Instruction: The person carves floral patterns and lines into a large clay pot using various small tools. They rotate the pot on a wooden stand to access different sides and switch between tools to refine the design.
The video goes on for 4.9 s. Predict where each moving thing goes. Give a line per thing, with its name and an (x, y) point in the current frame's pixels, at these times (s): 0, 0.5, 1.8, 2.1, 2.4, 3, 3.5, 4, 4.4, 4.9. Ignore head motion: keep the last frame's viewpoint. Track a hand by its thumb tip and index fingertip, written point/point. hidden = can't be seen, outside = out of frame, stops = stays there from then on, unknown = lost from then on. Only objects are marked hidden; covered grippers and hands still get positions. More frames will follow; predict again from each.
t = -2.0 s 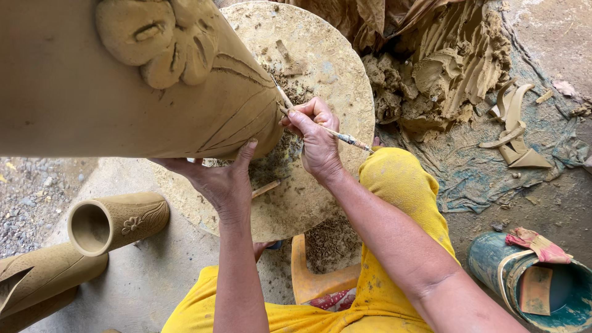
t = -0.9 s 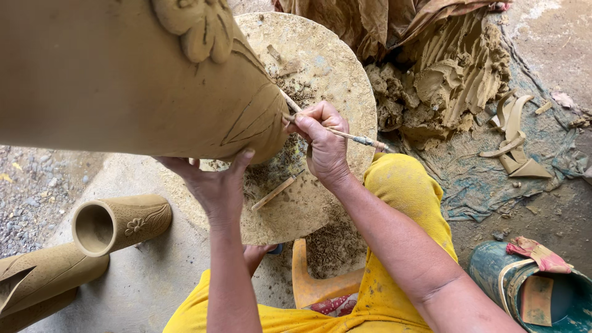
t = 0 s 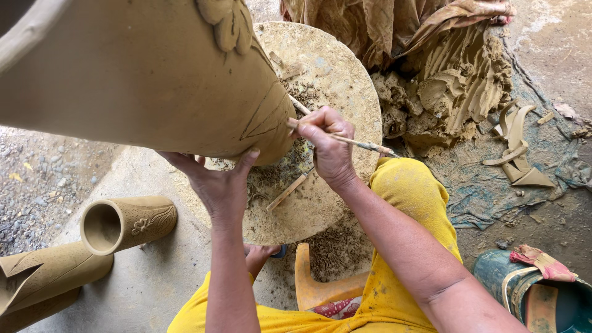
large clay pot with flower relief: (162, 79) (161, 81) (157, 83) (153, 80) (154, 82) (148, 79) (147, 86) (156, 84) (146, 87) (158, 92)
thin wooden carving tool with taped end: (342, 139) (334, 148) (330, 161) (334, 159) (333, 168) (327, 123) (355, 117) (338, 120) stops
round pottery turntable: (280, 137) (279, 138) (279, 138) (279, 138) (279, 138) (290, 128) (295, 121) (291, 127) (285, 137) (285, 144)
left hand: (259, 149)/(151, 141) (252, 148)/(149, 133) (257, 147)/(150, 143) (256, 148)/(149, 139) (254, 149)/(147, 139) (248, 147)/(143, 159) (236, 165)/(170, 148) (229, 160)/(174, 131) (234, 164)/(188, 133) (244, 162)/(203, 135)
right hand: (300, 122)/(304, 131) (297, 125)/(299, 128) (293, 134)/(294, 136) (296, 136)/(300, 140) (287, 144)/(286, 148) (319, 79)/(303, 85) (346, 91)/(315, 113) (301, 109)/(302, 106) (308, 112)/(309, 114) (303, 108)/(308, 113)

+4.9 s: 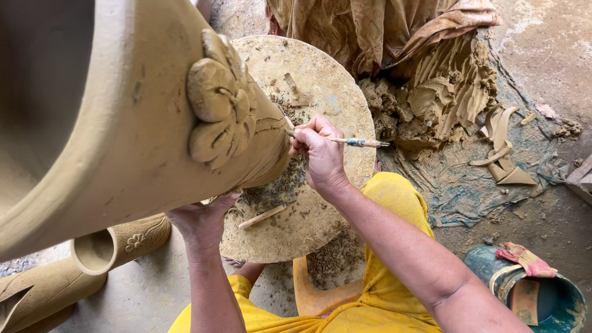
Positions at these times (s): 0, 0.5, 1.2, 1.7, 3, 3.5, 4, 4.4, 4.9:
large clay pot with flower relief: (148, 125) (150, 120) (159, 111) (164, 118) (171, 114) (161, 111) (165, 111) (172, 105) (161, 103)
thin wooden carving tool with taped end: (338, 141) (343, 145) (343, 150) (345, 155) (345, 167) stops
round pottery turntable: (279, 151) (279, 151) (279, 151) (279, 151) (279, 151) (279, 151) (271, 158) (267, 159) (265, 162)
left hand: (241, 189)/(198, 163) (239, 188)/(192, 162) (247, 183)/(199, 161) (244, 186)/(202, 161) (253, 181)/(153, 163) (243, 194)/(178, 153) (254, 180)/(168, 155) (257, 176)/(150, 162) (254, 179)/(146, 165)
right hand: (298, 130)/(303, 135) (305, 134)/(309, 138) (298, 137)/(303, 140) (299, 140)/(304, 143) (299, 145)/(305, 151) (308, 144)/(311, 148) (300, 143)/(301, 147) stops

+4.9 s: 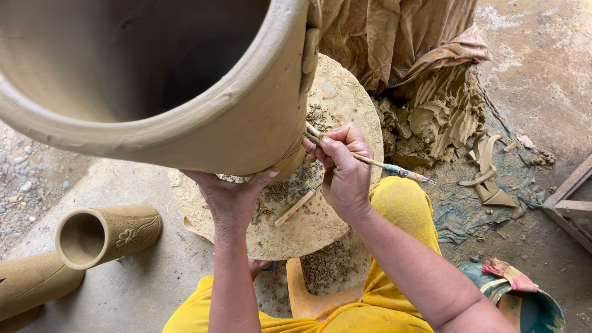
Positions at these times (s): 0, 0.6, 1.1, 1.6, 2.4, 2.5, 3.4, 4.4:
large clay pot with flower relief: (190, 93) (190, 93) (190, 97) (200, 97) (201, 108) (231, 115) (232, 165) (232, 165)
thin wooden carving tool with taped end: (368, 160) (369, 162) (368, 169) (379, 167) (315, 185) (322, 162) (369, 213) (364, 219)
round pottery turntable: (280, 159) (278, 161) (278, 161) (278, 161) (282, 159) (285, 164) (269, 174) (269, 174)
left hand: (276, 169)/(174, 146) (282, 163)/(181, 149) (282, 162)/(179, 152) (284, 161)/(176, 155) (301, 233)/(281, 219) (304, 233)/(285, 219) (289, 226)/(281, 230) (286, 221)/(272, 207)
right hand: (327, 140)/(329, 143) (325, 138)/(328, 140) (326, 147)/(329, 148) (339, 146)/(335, 155) (307, 138)/(320, 111) (314, 125)/(316, 109) (353, 189)/(340, 177) (355, 197)/(351, 189)

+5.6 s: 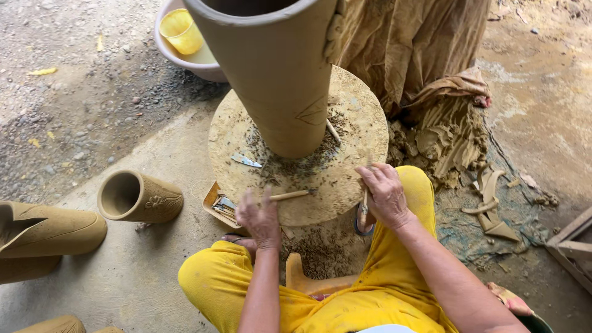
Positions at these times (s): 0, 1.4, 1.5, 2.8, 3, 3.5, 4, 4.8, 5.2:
large clay pot with flower relief: (278, 69) (279, 73) (279, 73) (287, 114) (287, 111) (276, 64) (272, 63) (267, 50) (267, 50)
thin wooden carving tool with taped end: (364, 203) (349, 191) (348, 191) (352, 190) (360, 191) (295, 180) (312, 151) (269, 104) (266, 100)
left hand: (274, 196)/(265, 183) (202, 77)/(164, 48) (216, 98)/(182, 83) (303, 201)/(286, 179) (304, 199)/(287, 178) (317, 203)/(291, 181) (288, 193)/(262, 176) (304, 195)/(278, 181) (306, 196)/(281, 182)
right hand: (362, 178)/(359, 165) (342, 181)/(341, 168) (338, 178)/(338, 167) (348, 175)/(335, 160) (346, 177)/(344, 160) (270, 164)/(272, 137) (287, 105)/(285, 104) (253, 78)/(258, 76) (250, 78)/(257, 73)

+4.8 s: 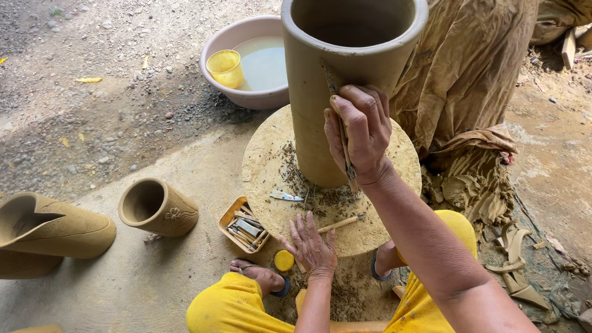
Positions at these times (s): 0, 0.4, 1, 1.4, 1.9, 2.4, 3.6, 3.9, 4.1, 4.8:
thin wooden carving tool with taped end: (340, 128) (338, 123) (326, 137) (332, 139) (345, 134) (332, 128) (319, 118) (315, 118) (315, 119) (319, 131)
right hand: (328, 102)/(336, 100) (326, 101)/(337, 98) (316, 105)/(325, 103) (320, 103)/(326, 101) (334, 95)/(339, 95) (322, 105)/(329, 100) (308, 91)/(315, 85) (306, 86)/(314, 88) (309, 87)/(314, 91) (309, 100)/(320, 104)

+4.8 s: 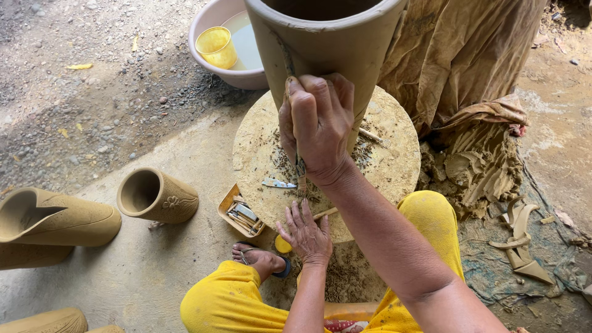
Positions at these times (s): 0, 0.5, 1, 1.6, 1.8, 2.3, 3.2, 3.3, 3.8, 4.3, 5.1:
thin wooden carving tool with taped end: (294, 120) (306, 123) (309, 127) (287, 135) (292, 136) (300, 148) (317, 168) (316, 171) (323, 178) (330, 183) (336, 195)
left hand: (326, 213)/(303, 198) (325, 211)/(302, 196) (321, 211)/(299, 196) (319, 220)/(294, 202) (317, 217)/(294, 201) (314, 216)/(295, 204) (315, 218)/(292, 201) (315, 217)/(292, 201) (313, 217)/(290, 200) (308, 215)/(287, 198) (298, 213)/(279, 194)
right hand: (282, 85)/(293, 91) (298, 95)/(302, 104) (303, 91)/(301, 100) (283, 101)/(285, 99) (286, 110)/(292, 102) (298, 125)/(303, 119) (314, 154)/(317, 152) (315, 158)/(318, 155) (324, 169)/(325, 166) (328, 171)/(328, 173) (331, 178)/(331, 175)

